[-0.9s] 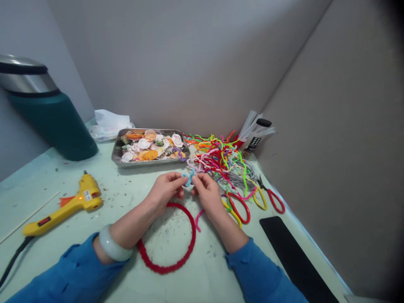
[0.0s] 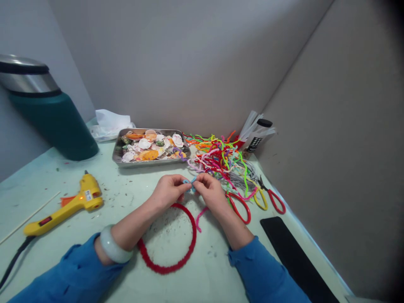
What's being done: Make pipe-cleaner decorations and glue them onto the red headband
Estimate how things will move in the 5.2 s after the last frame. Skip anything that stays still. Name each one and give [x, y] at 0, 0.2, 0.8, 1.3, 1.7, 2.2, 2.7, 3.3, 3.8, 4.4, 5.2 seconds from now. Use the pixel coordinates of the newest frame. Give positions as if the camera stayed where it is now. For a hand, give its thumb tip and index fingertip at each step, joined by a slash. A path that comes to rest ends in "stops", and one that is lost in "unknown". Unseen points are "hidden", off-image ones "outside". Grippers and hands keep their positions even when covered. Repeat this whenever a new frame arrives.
light blue pipe cleaner: [191, 183] [191, 184] [192, 181] [190, 187] [189, 192] [191, 191] [190, 183] [191, 182] [192, 180] [192, 181] [192, 187]
right hand: [194, 183]/[195, 184] [196, 185]/[196, 185] [194, 181]/[195, 184] [193, 184]/[192, 188] [194, 189]/[194, 193] [194, 186]/[193, 189] [194, 182]/[195, 184] [194, 181]/[196, 182] [195, 182]/[194, 178] stops

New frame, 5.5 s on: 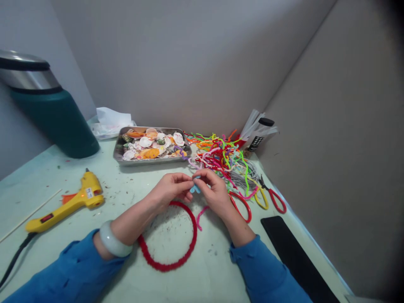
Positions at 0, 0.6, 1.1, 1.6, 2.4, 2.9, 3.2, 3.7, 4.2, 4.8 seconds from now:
right hand: [197, 180]/[193, 178] [197, 179]/[192, 179] [200, 177]/[196, 178] [200, 177]/[197, 180] stops

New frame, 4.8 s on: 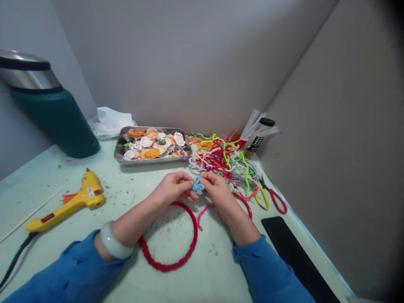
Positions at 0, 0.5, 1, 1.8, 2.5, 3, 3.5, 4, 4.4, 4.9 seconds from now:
light blue pipe cleaner: [198, 186] [197, 184] [197, 184] [196, 182] [194, 179] [193, 177] stops
right hand: [198, 177]/[198, 183] [197, 178]/[198, 183] [196, 179]/[197, 184] [194, 183]/[196, 187] [196, 179]/[196, 184] [197, 179]/[196, 179] [197, 178]/[198, 181] [196, 178]/[198, 182] [196, 181]/[193, 175] [195, 181]/[193, 182]

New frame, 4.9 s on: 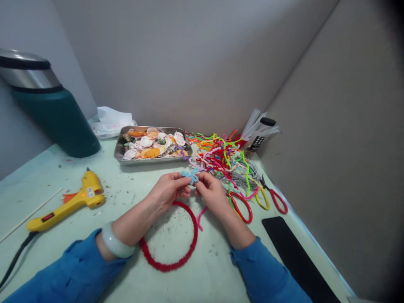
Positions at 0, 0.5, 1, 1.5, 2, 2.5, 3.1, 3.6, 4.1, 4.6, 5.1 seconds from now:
light blue pipe cleaner: [191, 176] [191, 174] [190, 174] [191, 172] [193, 173] [193, 177] [193, 180] [192, 179] [192, 183] stops
left hand: [195, 180]/[193, 179] [190, 178]/[188, 178] [193, 177]/[188, 179] [194, 174]/[190, 178] [195, 178]/[192, 181] [196, 179]/[190, 183] [197, 180]/[191, 183] [195, 180]/[188, 182] [196, 182]/[192, 183] [200, 187]/[194, 186] [198, 188]/[194, 185]

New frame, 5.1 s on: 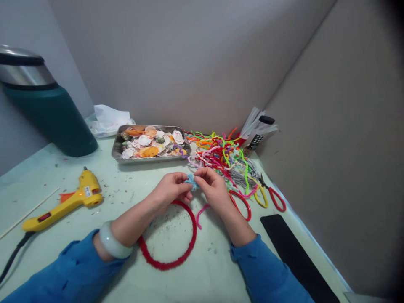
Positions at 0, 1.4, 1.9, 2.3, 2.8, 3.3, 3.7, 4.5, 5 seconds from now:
light blue pipe cleaner: [192, 181] [189, 175] [190, 177] [191, 175] [194, 174] [188, 174] stops
left hand: [197, 186]/[193, 183] [193, 179]/[189, 178] [194, 182]/[190, 182] [192, 176]/[188, 177] [174, 169]/[173, 169] [183, 178]/[183, 178] [189, 176]/[188, 175] [190, 174]/[186, 177] [188, 171]/[187, 176]
right hand: [196, 177]/[195, 176] [192, 180]/[192, 180] [195, 180]/[194, 183] [193, 180]/[194, 183] [196, 178]/[197, 184] [194, 179]/[192, 186] [195, 178]/[196, 187] [193, 177]/[191, 183] [194, 176]/[192, 182]

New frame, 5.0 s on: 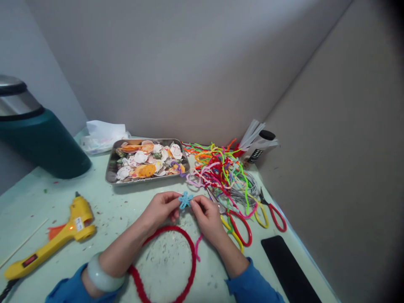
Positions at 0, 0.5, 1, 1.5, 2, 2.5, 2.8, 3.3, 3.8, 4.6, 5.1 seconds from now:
light blue pipe cleaner: [185, 200] [193, 195] [189, 197] [191, 204] [212, 226] [203, 210] [192, 218] [218, 229] [208, 213] [196, 208] [197, 212]
dark green pipe-cleaner flower: hidden [181, 196] [176, 196] [172, 195] stops
left hand: [186, 198]/[185, 200] [181, 195]/[181, 193] [181, 194]/[180, 193] [189, 210]/[186, 218] [200, 241]/[208, 235] [187, 203]/[189, 214] [183, 204]/[189, 207] [186, 203]/[189, 203] [190, 213]/[195, 213] [190, 204]/[190, 206] [194, 214]/[193, 216]
right hand: [193, 202]/[191, 207] [200, 198]/[199, 204] [197, 200]/[196, 207] [193, 204]/[196, 212] [216, 190]/[216, 198] [246, 214]/[240, 220] [244, 244]/[236, 251] [274, 238]/[263, 245] [250, 193]/[242, 202] [206, 206]/[206, 210] [200, 217]/[197, 219]

